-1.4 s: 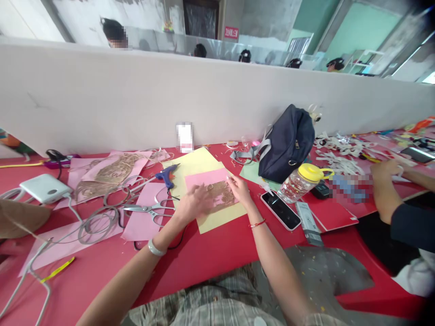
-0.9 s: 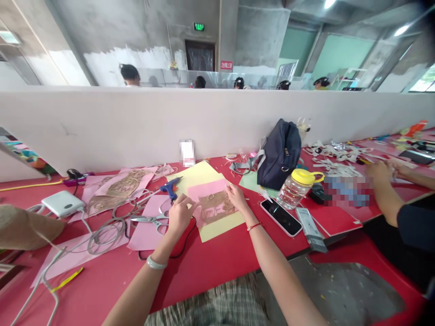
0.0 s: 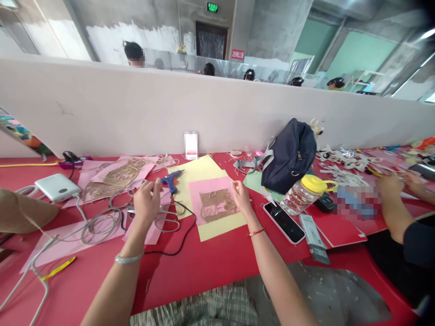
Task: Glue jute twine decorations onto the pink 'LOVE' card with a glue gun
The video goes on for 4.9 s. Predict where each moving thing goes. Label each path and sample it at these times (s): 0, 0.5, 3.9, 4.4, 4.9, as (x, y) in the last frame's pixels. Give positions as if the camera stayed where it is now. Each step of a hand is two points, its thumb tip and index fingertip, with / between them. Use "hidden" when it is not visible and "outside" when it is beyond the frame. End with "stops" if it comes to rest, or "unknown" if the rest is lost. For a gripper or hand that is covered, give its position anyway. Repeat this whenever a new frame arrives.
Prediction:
silver scissors: (159, 217) (159, 217) (212, 173) (219, 172) (218, 172)
length of jute twine: hidden hidden (167, 132) (192, 170) (192, 170)
left hand: (160, 182)/(163, 192) (136, 194)/(135, 194) (170, 120)/(169, 123) (165, 136)/(160, 125) unknown
right hand: (232, 182)/(233, 186) (225, 186)/(227, 187) (204, 183)/(207, 186) (209, 179)/(212, 185) (208, 180)/(212, 186)

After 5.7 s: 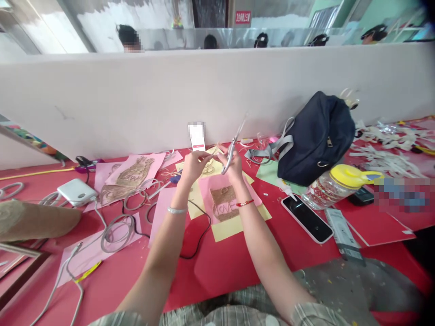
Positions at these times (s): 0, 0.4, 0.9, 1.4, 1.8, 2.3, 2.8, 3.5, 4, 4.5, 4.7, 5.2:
silver scissors: (232, 148) (233, 149) (234, 147) (211, 155) (215, 152) (216, 152) (235, 144) (277, 141) (267, 138) (255, 133) (250, 132) (236, 142)
length of jute twine: (210, 163) (213, 165) (209, 165) (204, 166) (207, 167) (201, 167) (194, 162) (197, 167) (196, 170) (214, 159) (208, 156) (176, 160)
left hand: (212, 156)/(213, 160) (212, 162)/(211, 166) (205, 156)/(206, 159) (206, 159)/(208, 164) (204, 163)/(205, 166) (185, 159)/(187, 160) (166, 158)/(167, 154) (152, 158)/(154, 161) (146, 149)/(154, 154) (219, 182)/(219, 186) (195, 164)/(200, 166) (169, 154)/(172, 159)
right hand: (215, 151)/(224, 155) (212, 156)/(225, 158) (219, 154)/(230, 159) (205, 162)/(214, 165) (210, 161)/(219, 164) (209, 162)/(219, 163) (221, 151)/(232, 154) (255, 144)/(263, 151) unknown

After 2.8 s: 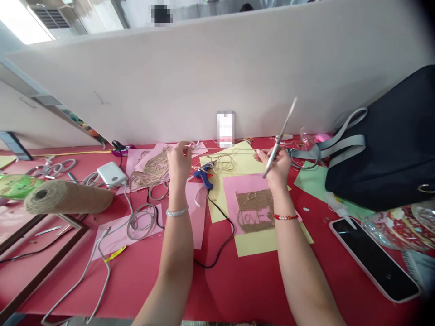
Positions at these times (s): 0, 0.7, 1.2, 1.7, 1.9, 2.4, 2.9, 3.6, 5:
silver scissors: (278, 141) (344, 143) (330, 137) (314, 130) (308, 127) (280, 139) (231, 148) (253, 147) (251, 164)
length of jute twine: (222, 159) (226, 165) (223, 168) (246, 157) (241, 155) (203, 155) (226, 157) (232, 155) (227, 150)
left hand: (191, 149)/(193, 145) (177, 148)/(179, 151) (172, 138)/(179, 144) (247, 184)/(247, 189) (222, 160)/(228, 163) (195, 146)/(197, 151) (225, 143)/(229, 149) (231, 138)/(232, 140) (224, 147)/(224, 155)
right hand: (257, 149)/(269, 153) (305, 144)/(315, 154) unknown

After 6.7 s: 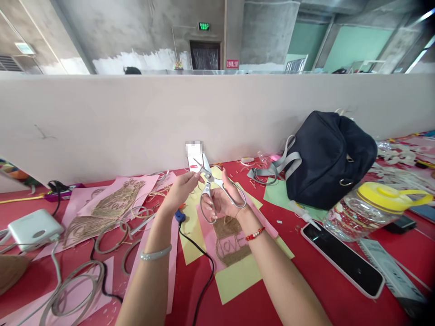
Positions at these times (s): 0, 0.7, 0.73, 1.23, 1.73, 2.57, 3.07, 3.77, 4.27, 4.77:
silver scissors: (209, 178) (211, 176) (211, 176) (210, 176) (214, 175) (251, 163) (234, 166) (202, 183) (230, 182) (244, 181)
length of jute twine: (199, 179) (196, 175) (196, 175) (198, 181) (194, 189) (211, 182) (216, 181) (189, 186) stops
left hand: (204, 172)/(198, 185) (196, 171)/(193, 182) (194, 171)/(193, 181) (198, 172)/(196, 184) (193, 172)/(192, 182) (208, 191)/(205, 184) (215, 186)/(211, 183) (190, 175)/(191, 178) (174, 175)/(175, 175) (208, 194)/(205, 196)

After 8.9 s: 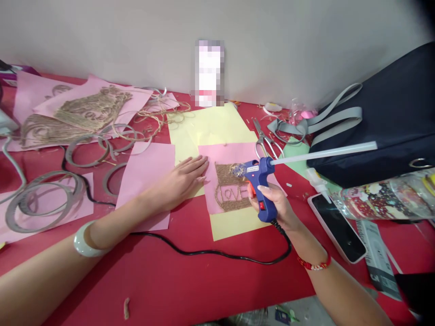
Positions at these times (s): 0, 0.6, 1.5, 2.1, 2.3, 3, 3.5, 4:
blue glue gun: (259, 178) (257, 178) (263, 183) (265, 193) (266, 190) (262, 188) (260, 187) (256, 188)
left hand: (206, 180)/(213, 163) (206, 180)/(214, 164) (228, 132)/(237, 136) (342, 163)/(330, 163) (336, 179)/(308, 182) (318, 166)/(295, 177) (308, 167)/(288, 174) (304, 169)/(286, 178)
right hand: (252, 185)/(250, 196) (253, 185)/(251, 198) (253, 198)/(252, 201) (260, 196)/(260, 203) (258, 194)/(258, 201) (252, 194)/(256, 199) stops

